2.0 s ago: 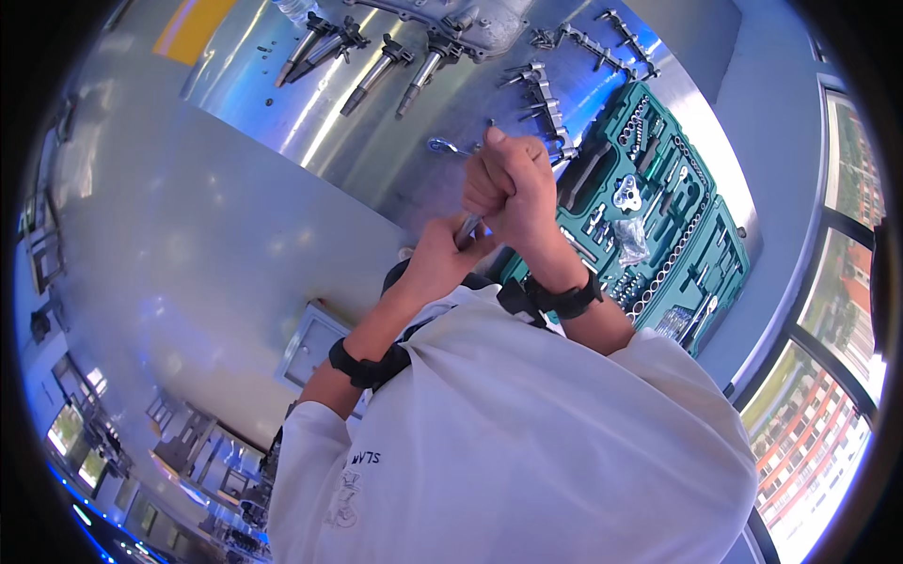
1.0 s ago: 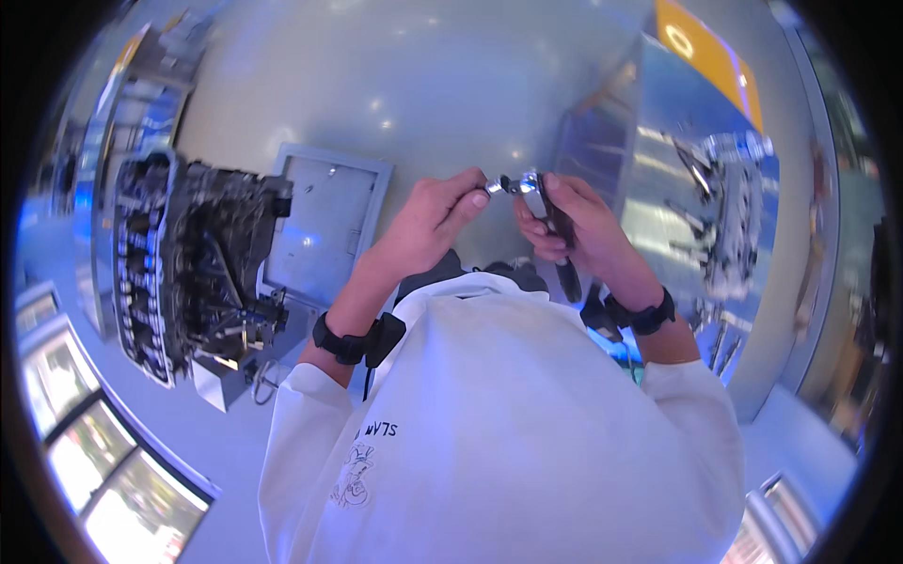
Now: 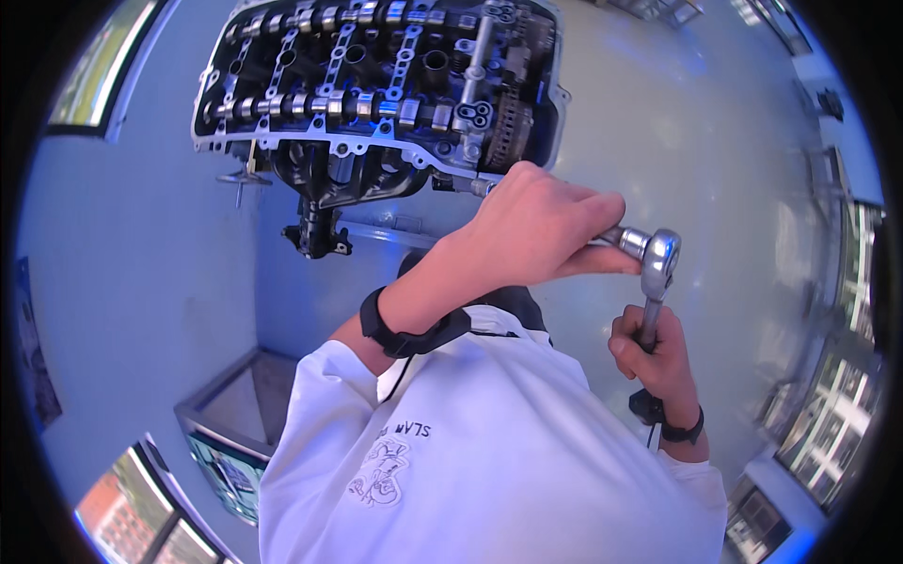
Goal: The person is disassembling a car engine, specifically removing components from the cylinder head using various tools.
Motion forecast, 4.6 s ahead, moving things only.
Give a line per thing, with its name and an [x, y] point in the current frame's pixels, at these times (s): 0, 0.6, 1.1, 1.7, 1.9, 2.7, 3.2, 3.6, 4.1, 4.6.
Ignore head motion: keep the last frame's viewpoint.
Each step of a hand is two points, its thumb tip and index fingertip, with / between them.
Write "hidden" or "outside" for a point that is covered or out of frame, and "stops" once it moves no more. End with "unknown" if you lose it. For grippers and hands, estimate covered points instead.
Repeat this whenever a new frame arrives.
ratchet wrench with black handle: [652, 293] [658, 289] [632, 313] [722, 301] [675, 271] [647, 88] [665, 83] [703, 109] [611, 133] [662, 40]
chrome extension bar with socket: [557, 214] [539, 174] [533, 177] [544, 195] [546, 196] [540, 179] [556, 170] [583, 67] [570, 65] [559, 55]
left hand: [623, 283]/[579, 230] [598, 234]/[559, 183] [572, 230]/[550, 190] [566, 244]/[556, 208] [570, 218]/[548, 200] [572, 203]/[548, 205] [576, 182]/[564, 184] [613, 51]/[619, 51] [599, 59]/[604, 58] [597, 53]/[593, 53]
right hand: [608, 344]/[624, 353] [581, 331]/[605, 351] [520, 349]/[531, 376] [707, 249]/[717, 238] [612, 259]/[630, 251] [615, 198]/[615, 172] [643, 153]/[637, 130] [629, 82]/[675, 88] [539, 48]/[580, 55] [642, 41]/[637, 16]

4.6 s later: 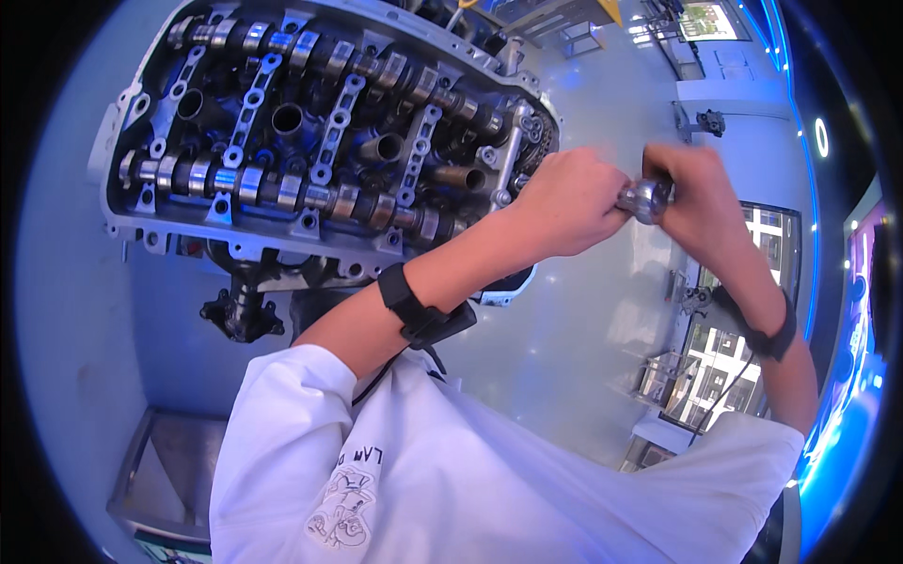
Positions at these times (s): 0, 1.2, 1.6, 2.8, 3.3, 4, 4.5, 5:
ratchet wrench with black handle: [656, 195] [650, 113] [654, 112] [366, 524] hidden hidden hidden hidden
chrome extension bar with socket: [578, 190] [586, 85] [587, 102] [465, 427] [506, 470] [564, 309] [580, 290] [568, 289]
left hand: [617, 207]/[608, 199] [627, 105]/[622, 111] [607, 117]/[590, 119] [458, 432]/[453, 429] [507, 474]/[517, 465] [551, 330]/[583, 313] [656, 326]/[649, 216] [653, 332]/[638, 219]
right hand: [651, 206]/[661, 191] [635, 118]/[637, 126] [633, 109]/[641, 113] [375, 525]/[369, 525] [489, 494]/[498, 484] [579, 331]/[598, 322] [662, 291]/[634, 224] [664, 313]/[638, 243]

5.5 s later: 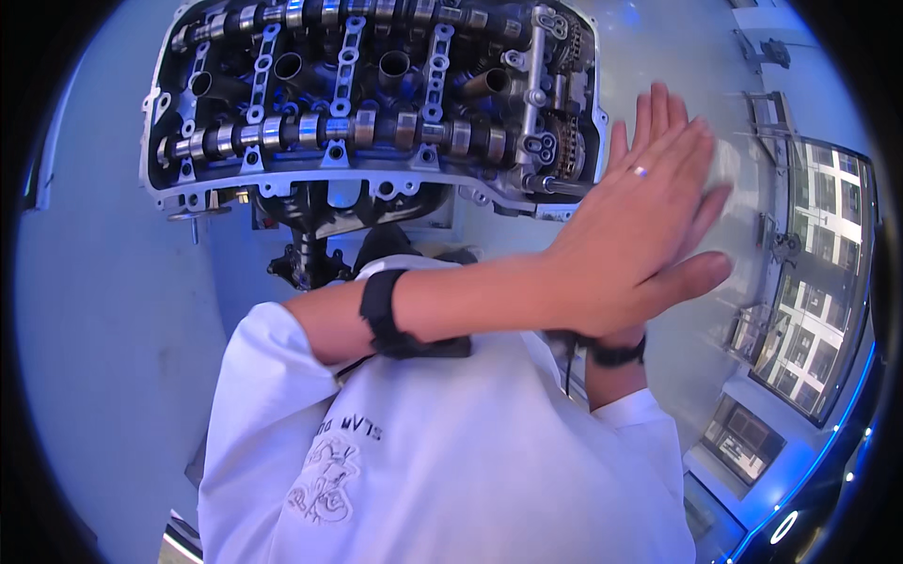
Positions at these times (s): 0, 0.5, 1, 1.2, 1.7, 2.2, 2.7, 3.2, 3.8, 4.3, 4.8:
chrome extension bar with socket: [621, 197] [617, 191] [618, 208] [622, 205] [605, 209] [603, 185] [611, 203] [703, 185] [609, 97] [618, 77] [620, 84]
left hand: [700, 286]/[693, 137] [707, 234]/[667, 96] [713, 299]/[691, 129] [726, 292]/[694, 111] [726, 310]/[702, 141] [723, 269]/[720, 140] [732, 283]/[705, 140] [772, 333]/[797, 219] [717, 164]/[654, 36] [741, 196]/[672, 25] [720, 182]/[657, 19]
right hand: [760, 212]/[700, 106] [767, 227]/[713, 125] [781, 203]/[709, 95] [773, 219]/[711, 112] unknown

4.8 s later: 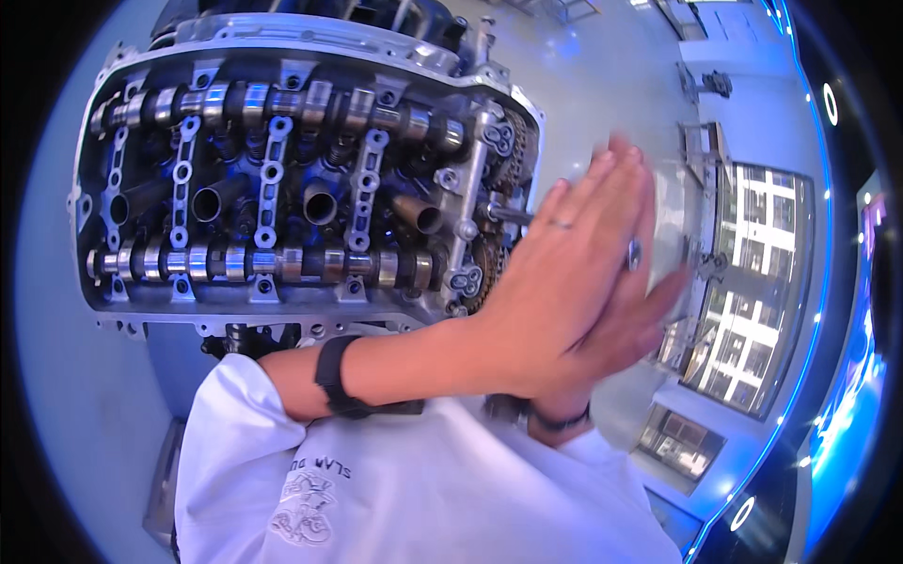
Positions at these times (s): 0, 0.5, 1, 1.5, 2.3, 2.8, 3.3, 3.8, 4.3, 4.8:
chrome extension bar with socket: [562, 231] [586, 229] [574, 213] [564, 233] [590, 109] [566, 98] [562, 98] [591, 116] [585, 100] [565, 102]
left hand: [637, 361]/[624, 170] [640, 355]/[617, 170] [628, 366]/[641, 182] [636, 337]/[638, 179] [710, 252]/[680, 90] [689, 121]/[626, 33] [684, 104]/[619, 33] [582, 130]/[601, 108] [563, 112]/[560, 96] [532, 100]/[551, 94]
right hand: [702, 240]/[651, 144] [700, 260]/[658, 158] [715, 208]/[651, 116] [732, 193]/[667, 114] [714, 97]/[710, 38] [678, 63]/[621, 13] [702, 55]/outside [689, 86]/[640, 58] [662, 32]/[637, 69] [646, 22]/[637, 93]

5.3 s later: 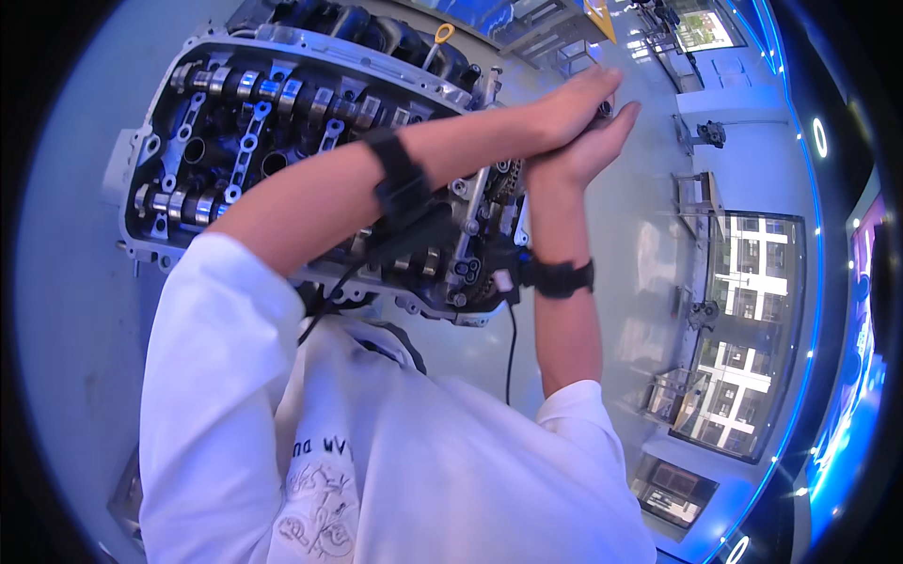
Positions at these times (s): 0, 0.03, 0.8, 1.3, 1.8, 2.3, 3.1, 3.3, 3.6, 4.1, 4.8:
chrome extension bar with socket: [571, 127] [568, 122] [590, 109] [574, 111] [580, 115] [562, 114] [566, 106] [562, 107] [558, 114] [548, 124] [483, 210]
left hand: [619, 80]/[602, 77] [618, 81]/[597, 72] [624, 57]/[613, 60] [623, 92]/[619, 59] [626, 92]/[615, 85] [618, 76]/[603, 53] [621, 50]/[605, 61] [619, 49]/[601, 56] [593, 51]/[585, 62] [570, 58]/[576, 69] [698, 42]/[670, 62]
right hand: [638, 96]/[593, 59] [644, 82]/[594, 48] [652, 90]/[603, 56] [622, 82]/[592, 55] [640, 95]/[608, 68] [640, 99]/[609, 61] [640, 86]/[605, 59] [639, 83]/[602, 55] [654, 96]/[623, 70] [646, 86]/[610, 60] [520, 120]/[504, 110]

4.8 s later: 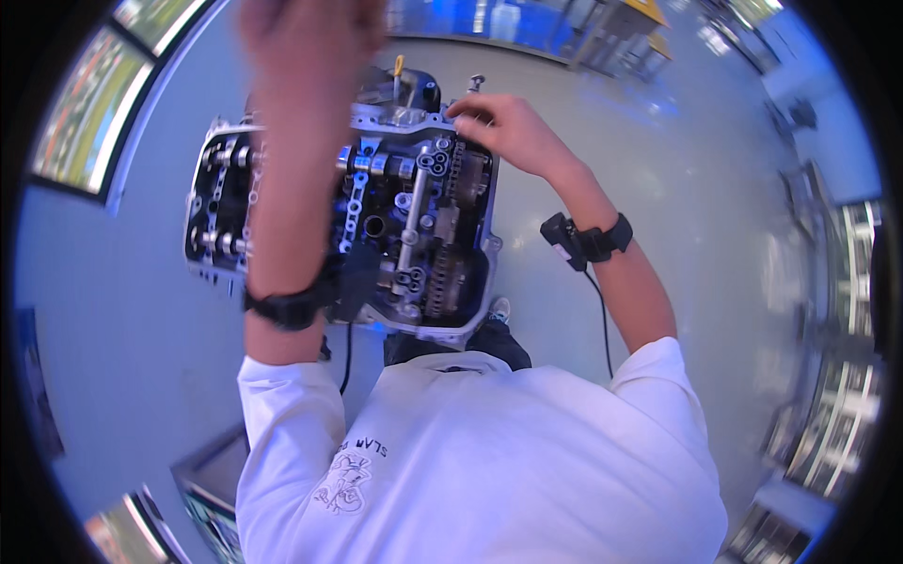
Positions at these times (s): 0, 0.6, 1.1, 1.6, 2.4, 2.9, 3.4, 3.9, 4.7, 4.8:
chrome extension bar with socket: [421, 221] [388, 303] [393, 327] [317, 384] [515, 497] [495, 551] outside [484, 555] hidden hidden
long steel bolt: [451, 127] [416, 114] [458, 200] [328, 387] [485, 504] [486, 563] outside outside hidden hidden
long steel bolt: [409, 237] [409, 237] [409, 237] [409, 237] [480, 509] [469, 563] outside outside hidden hidden
left hand: outside [401, 305]/[410, 264] [422, 324]/[425, 287] [303, 350]/[324, 332] [467, 498]/[474, 482] outside outside outside [416, 551]/[412, 557] [407, 508]/[396, 510]
right hand: [461, 122]/[453, 117] [415, 107]/[414, 102] [430, 172]/[433, 188] [444, 211]/[455, 191] [493, 507]/[482, 498] outside outside outside [532, 351]/[530, 343] [526, 311]/[521, 305]

